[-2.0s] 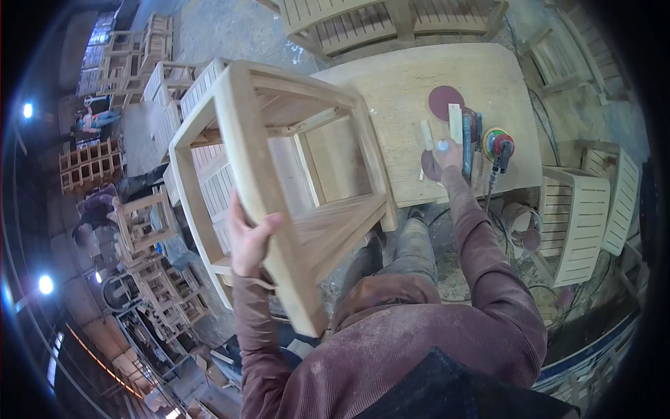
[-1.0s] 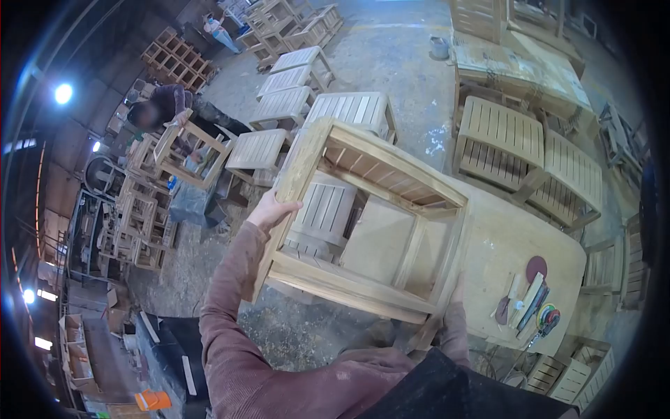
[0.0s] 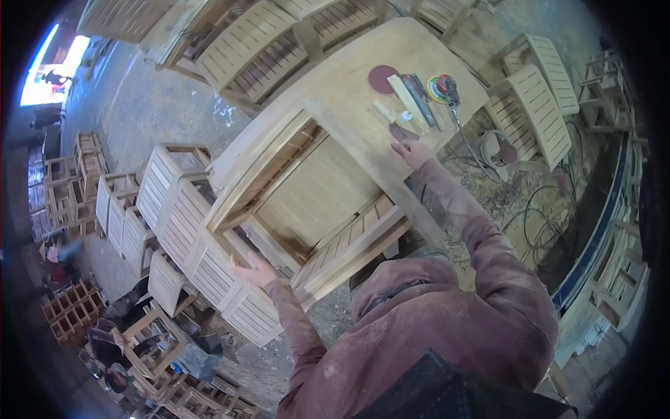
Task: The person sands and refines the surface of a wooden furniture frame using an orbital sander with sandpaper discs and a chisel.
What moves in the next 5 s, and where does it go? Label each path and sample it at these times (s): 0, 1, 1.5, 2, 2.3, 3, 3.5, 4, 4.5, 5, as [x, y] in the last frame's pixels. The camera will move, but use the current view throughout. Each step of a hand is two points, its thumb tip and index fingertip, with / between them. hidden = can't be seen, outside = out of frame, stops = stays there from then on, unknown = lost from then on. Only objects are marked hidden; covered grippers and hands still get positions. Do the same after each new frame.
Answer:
slatted wooden furniture frame: [312, 209] [306, 217] [306, 217] [303, 206] [298, 214] [302, 210] [307, 206] [309, 208] [309, 212] [312, 215]
red orbital sander with yellow-green pad: [444, 89] [445, 87] [431, 188] [301, 144] [315, 214] [342, 155] [378, 175] [304, 113] [381, 195] [370, 180]
small white glue bottle: [406, 116] [407, 102] [307, 205] [249, 314] [248, 311] stops
left hand: [252, 252]/[234, 257] [414, 104]/[406, 93] [314, 205]/[295, 201] [244, 314]/[245, 321] [243, 313]/[245, 320] [243, 308]/[245, 315] [247, 305]/[246, 314] stops
right hand: [393, 149]/[400, 149] [449, 91]/[453, 76] [435, 203]/[434, 172] [286, 155]/[274, 131] [311, 228]/[293, 210] [334, 160]/[327, 141] [380, 185]/[374, 163] [291, 107]/[289, 94] [385, 204]/[383, 191] [374, 192]/[375, 175]

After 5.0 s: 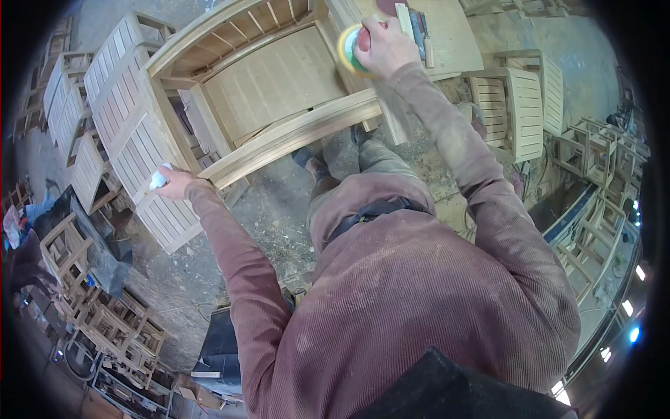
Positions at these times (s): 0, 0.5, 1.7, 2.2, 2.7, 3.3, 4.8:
slatted wooden furniture frame: [267, 89] [260, 84] [227, 82] [236, 104] [236, 104] [236, 104] [251, 102]
red orbital sander with yellow-green pad: [357, 47] [358, 59] [117, 149] [118, 94] [167, 232] [138, 180] [367, 67]
small white glue bottle: [159, 178] [158, 176] [158, 183] [184, 228] [198, 270] [203, 263] [171, 196]
left hand: [160, 168]/[160, 179] [157, 166]/[158, 179] [155, 172]/[157, 183] [179, 223]/[181, 227] [191, 270]/[197, 273] [196, 261]/[200, 265] [169, 188]/[167, 204]
right hand: [364, 47]/[371, 33] [363, 62]/[365, 38] [115, 146]/[109, 137] [107, 95]/[104, 82] [169, 236]/[161, 230] [124, 184]/[121, 172] [365, 66]/[369, 40]

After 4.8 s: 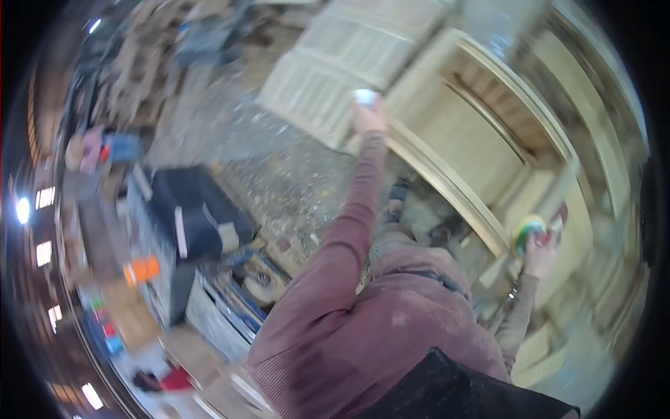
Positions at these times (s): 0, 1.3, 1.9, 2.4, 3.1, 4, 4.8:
slatted wooden furniture frame: [466, 147] [472, 150] [471, 132] [469, 135] [470, 134] [470, 135] [461, 142]
red orbital sander with yellow-green pad: [533, 235] [541, 212] [491, 209] [494, 224] [496, 224] [490, 221] [353, 100]
small white glue bottle: [365, 98] [363, 130] [374, 143] [389, 137] [388, 137] [386, 138] [320, 129]
left hand: [376, 95]/[352, 95] [371, 133]/[353, 121] [386, 148]/[373, 138] [398, 140]/[383, 139] [398, 137]/[383, 140] [395, 141]/[381, 143] [325, 122]/[315, 128]
right hand: [534, 234]/[550, 228] [540, 212]/[564, 207] [489, 217]/[516, 199] [492, 231]/[520, 213] [493, 232]/[521, 215] [486, 228]/[513, 210] [355, 94]/[354, 81]

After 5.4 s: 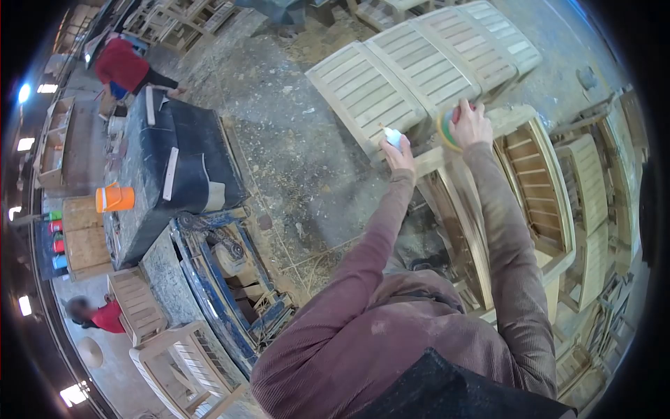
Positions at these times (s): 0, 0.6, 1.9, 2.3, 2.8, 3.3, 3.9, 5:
slatted wooden furniture frame: [497, 204] [503, 205] [509, 208] [499, 220] [516, 225] [510, 220] [496, 218] [502, 220]
red orbital sander with yellow-green pad: [451, 127] [448, 128] [510, 262] [513, 290] [570, 265] [548, 292] [528, 257] [523, 282]
small white glue bottle: [393, 137] [393, 140] [398, 138] [404, 141] [462, 138] [468, 127] [464, 122] [498, 145]
left hand: [401, 135]/[387, 134] [400, 136]/[385, 134] [402, 134]/[390, 133] [409, 137]/[396, 138] [468, 137]/[450, 133] [472, 126]/[453, 122] [469, 123]/[449, 115] [495, 147]/[489, 130]
right hand: [451, 116]/[459, 107] [454, 121]/[459, 114] [511, 265]/[524, 256] [505, 295]/[521, 287] [577, 265]/[583, 266] [546, 295]/[557, 293] [528, 257]/[533, 257] [524, 283]/[527, 291]

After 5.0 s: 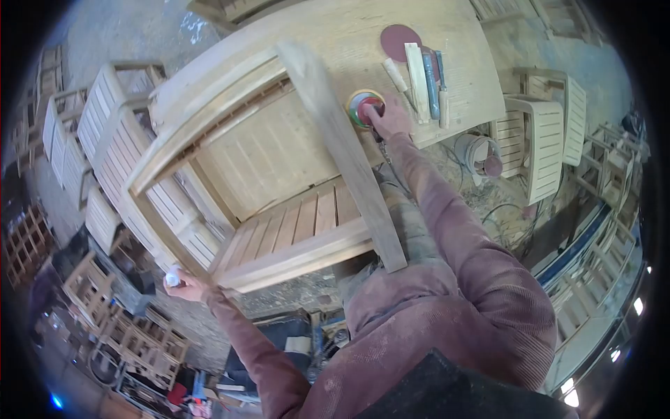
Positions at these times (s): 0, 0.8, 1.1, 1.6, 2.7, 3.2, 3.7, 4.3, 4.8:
slatted wooden furniture frame: [267, 173] [260, 180] [260, 180] [261, 179] [252, 172] [251, 169] [247, 172] [223, 211] [240, 206]
small white glue bottle: [173, 279] [279, 159] stops
wooden-handled chisel: [443, 89] [452, 87] [416, 90] [427, 96] [226, 111] [220, 113] [235, 115] [302, 134] [375, 132]
left hand: [177, 269]/[167, 277] [274, 162]/[274, 149] [244, 96]/[236, 89] [270, 59]/[266, 43] [229, 113]/[222, 114] [228, 116]/[218, 122] [239, 111]/[228, 117] [250, 171]/[258, 169] [154, 206]/[135, 197]
right hand: [368, 108]/[386, 92] [427, 105]/[431, 109] [377, 123]/[380, 124] [380, 122]/[381, 126] [328, 101]/[335, 92] [323, 103]/[334, 92] [319, 102]/[333, 89] [301, 171]/[287, 153] [352, 164]/[351, 135]

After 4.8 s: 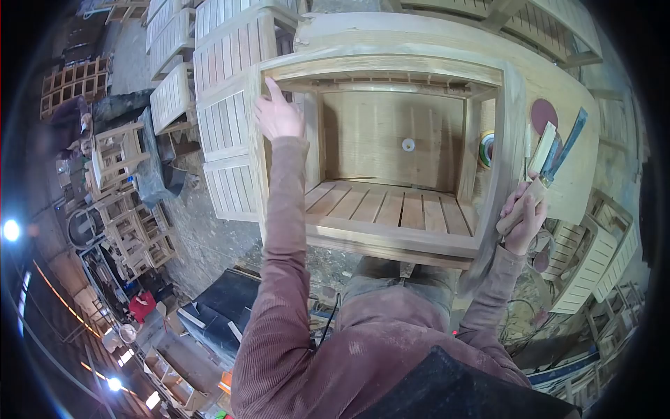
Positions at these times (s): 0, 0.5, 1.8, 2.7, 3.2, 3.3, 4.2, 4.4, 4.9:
slatted wooden furniture frame: [385, 162] [373, 163] [329, 131] [337, 134] [348, 140] [347, 139] [340, 140] [337, 134] [331, 122]
wooden-handled chisel: [545, 180] [493, 167] [275, 130] stops
left hand: [285, 104]/[270, 82] [263, 92]/[256, 82] [266, 86]/[257, 78] [268, 90]/[258, 78] [268, 92]/[258, 80] [268, 91]/[258, 79] [270, 95]/[259, 80] [270, 93]/[257, 78] [268, 94]/[254, 78]
right hand: [530, 192]/[531, 171] [467, 190]/[494, 166] [269, 141]/[281, 134] [271, 142]/[283, 134] [270, 144]/[283, 138] [271, 140]/[284, 133] [273, 143]/[287, 135] [270, 136]/[286, 130] [271, 139]/[285, 130]

